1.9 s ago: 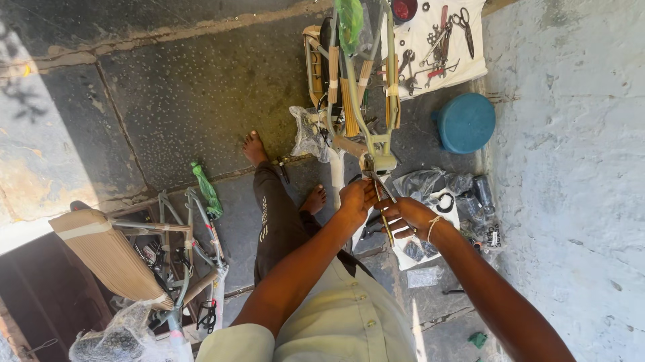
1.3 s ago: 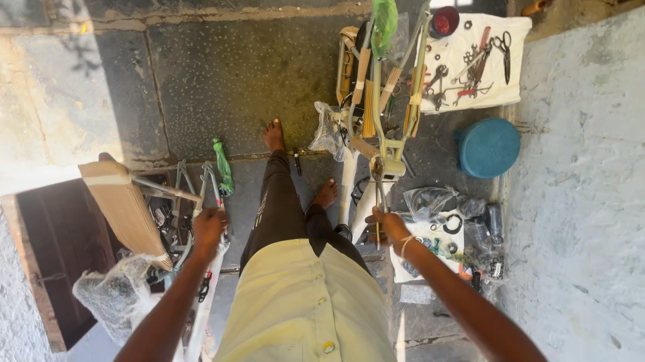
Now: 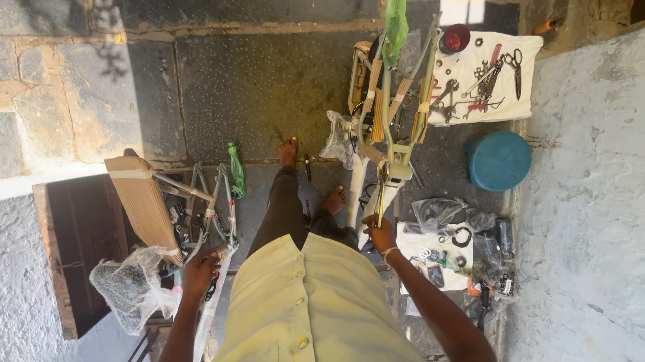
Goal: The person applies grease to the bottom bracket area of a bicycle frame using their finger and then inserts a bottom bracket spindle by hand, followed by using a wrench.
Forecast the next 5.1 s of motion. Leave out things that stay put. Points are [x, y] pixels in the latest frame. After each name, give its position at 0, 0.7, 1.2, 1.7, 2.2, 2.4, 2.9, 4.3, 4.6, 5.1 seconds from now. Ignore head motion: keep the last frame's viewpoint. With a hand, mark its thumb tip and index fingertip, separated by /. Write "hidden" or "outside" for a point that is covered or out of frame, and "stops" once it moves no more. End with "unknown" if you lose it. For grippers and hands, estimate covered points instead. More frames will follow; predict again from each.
right hand: [363, 226]/[359, 219] [369, 213]/[361, 218] [364, 219]/[358, 215] [358, 226]/[355, 214] [363, 222]/[356, 215] [366, 210]/[360, 212] [358, 224]/[351, 214] [382, 214]/[378, 220] [362, 221]/[357, 215] [362, 230]/[357, 218]

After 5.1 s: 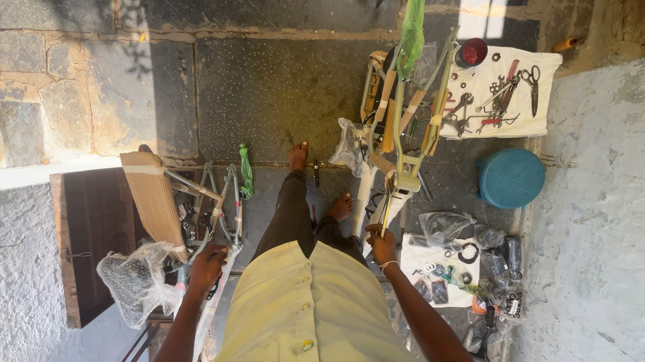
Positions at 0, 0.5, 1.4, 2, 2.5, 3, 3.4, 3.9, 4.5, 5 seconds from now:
slip-joint pliers: [387, 206] [392, 207] [385, 205] [398, 210] [399, 211] [396, 214] [386, 217] [388, 218] stops
left hand: [226, 248]/[228, 247] [228, 246]/[229, 244] [230, 249]/[231, 246] [234, 252]/[235, 248] [360, 197]/[357, 201] [378, 191]/[378, 193] [376, 193]/[378, 194] [381, 197]/[382, 199] [381, 201]/[378, 207] [386, 202]/[384, 206]
right hand: [367, 239]/[363, 226] [381, 234]/[372, 228] [371, 226]/[364, 220] [394, 232]/[385, 236] [394, 234]/[389, 239] [393, 238]/[384, 240] [372, 248]/[369, 239] [378, 250]/[370, 244] [376, 252]/[366, 247] [376, 254]/[372, 245]

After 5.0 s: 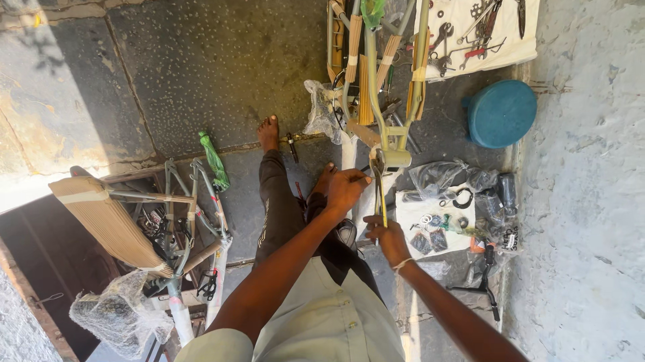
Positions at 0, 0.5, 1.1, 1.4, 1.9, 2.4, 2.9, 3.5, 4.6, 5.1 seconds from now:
slip-joint pliers: [380, 191] [382, 192] [378, 191] [397, 186] [395, 186] [393, 194] [388, 193] [388, 192] [379, 242] [394, 256]
metal bottom bracket cup: [379, 158] [379, 158] [380, 159] [381, 157] [381, 158] [379, 159] [376, 160] [373, 156] [363, 156] [365, 154]
left hand: [374, 175]/[372, 178] [379, 177]/[378, 175] [376, 180]/[375, 176] [382, 176]/[381, 174] [381, 180]/[381, 177] [379, 181]/[379, 181] [373, 180]/[375, 181] [359, 179]/[360, 175] [366, 161]/[362, 148] [365, 154]/[366, 139]
right hand: [372, 229]/[366, 219] [375, 228]/[369, 224] [367, 225]/[357, 224] [401, 206]/[403, 223] [396, 215]/[397, 232] [393, 213]/[397, 230] [385, 206]/[391, 227] [384, 195]/[383, 215] [357, 284]/[346, 259] [367, 292]/[360, 268]

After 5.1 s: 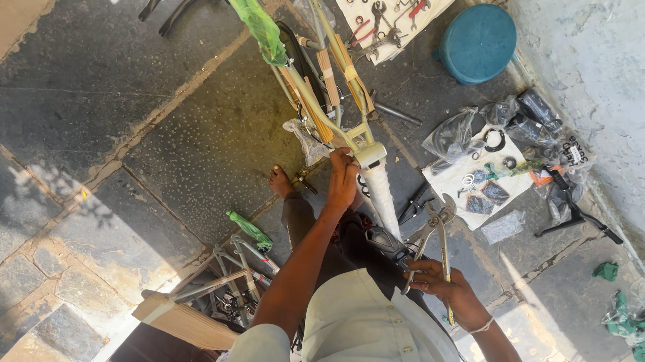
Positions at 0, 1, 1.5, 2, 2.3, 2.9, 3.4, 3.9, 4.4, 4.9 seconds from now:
slip-joint pliers: [435, 238] [427, 245] [417, 243] [421, 248] [415, 247] [418, 245] [416, 238] [413, 235] stops
left hand: [355, 161]/[349, 147] [357, 171]/[349, 160] [349, 163]/[343, 167] [359, 172]/[351, 167] [355, 166]/[350, 167] [355, 156]/[355, 176] [356, 175]/[348, 161] [359, 171]/[349, 156] [352, 162]/[351, 174] [352, 154]/[352, 155]
right hand: [425, 286]/[409, 265] [425, 292]/[408, 272] [416, 286]/[399, 267] [419, 294]/[401, 271] [414, 291]/[397, 269] [416, 289]/[399, 267] [413, 284]/[396, 262] stops

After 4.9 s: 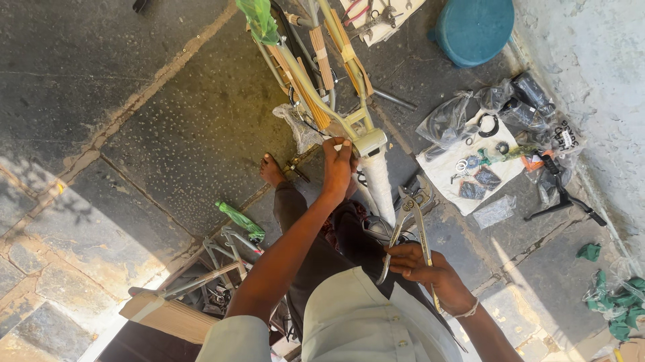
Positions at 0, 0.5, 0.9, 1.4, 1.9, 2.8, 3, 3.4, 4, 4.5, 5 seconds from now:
slip-joint pliers: [409, 227] [410, 223] [410, 225] [410, 222] [412, 220] [413, 219] [413, 220] [403, 213] [358, 201] [258, 228] [294, 201]
metal bottom bracket cup: [353, 150] [354, 151] [352, 151] [350, 154] [350, 157] [351, 157] [347, 165] [339, 155] [250, 166] [256, 152] [259, 142]
left hand: [347, 141]/[347, 142] [360, 154]/[352, 144] [344, 140]/[348, 146] [357, 163]/[351, 152] [343, 147]/[345, 155] [345, 148]/[344, 147] [331, 150]/[342, 153] [319, 153]/[333, 142] [264, 155]/[258, 168] [151, 159]/[140, 172] [260, 149]/[265, 146]
right hand: [410, 273]/[390, 252] [412, 272]/[392, 249] [409, 274]/[389, 251] [409, 269]/[391, 246] [410, 267]/[392, 245] [409, 269]/[391, 246] [409, 269]/[391, 247] [402, 266]/[382, 242] [311, 232]/[323, 201] [226, 231]/[243, 219] [277, 200]/[285, 196]

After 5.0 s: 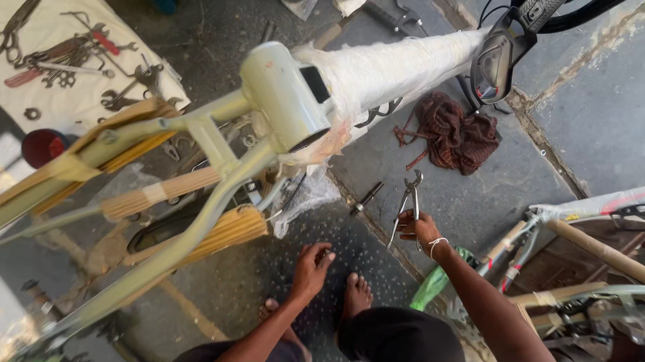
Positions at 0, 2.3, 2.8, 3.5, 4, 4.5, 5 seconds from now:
slip-joint pliers: [407, 203] hidden hidden hidden [397, 183] stops
tub of red grease: [46, 149] [47, 155] [88, 359] [259, 309] [287, 302] [288, 244] [287, 234]
metal bottom bracket cup: [322, 257] hidden hidden [359, 197] stops
left hand: [333, 252]/[329, 244] [64, 136]/[81, 139] [154, 343]/[134, 319] [236, 265]/[259, 243] [273, 250]/[289, 230] [256, 214]/[274, 205] [262, 206]/[282, 201]

